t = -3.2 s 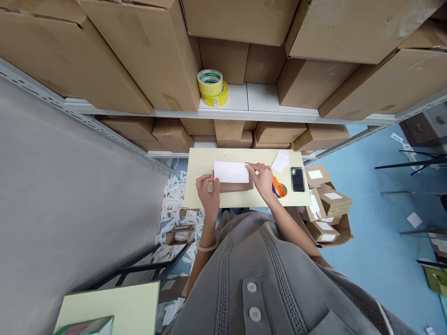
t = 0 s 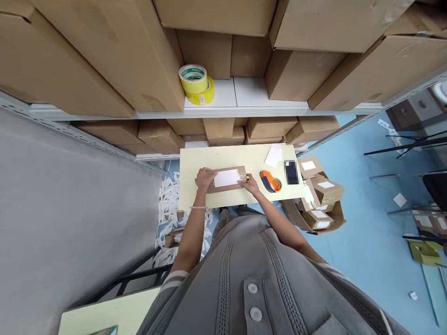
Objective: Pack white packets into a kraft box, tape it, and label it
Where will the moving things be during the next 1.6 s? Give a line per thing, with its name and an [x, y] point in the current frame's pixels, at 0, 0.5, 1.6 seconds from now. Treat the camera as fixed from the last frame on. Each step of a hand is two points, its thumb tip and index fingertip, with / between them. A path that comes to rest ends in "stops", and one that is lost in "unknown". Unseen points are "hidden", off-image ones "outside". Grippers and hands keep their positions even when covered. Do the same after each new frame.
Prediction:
white shipping label: [226, 178] [226, 178] [247, 180]
flat kraft box: [226, 180] [226, 180] [243, 181]
left hand: [217, 173]/[211, 172] [215, 173]/[212, 172] [237, 178]/[229, 174]

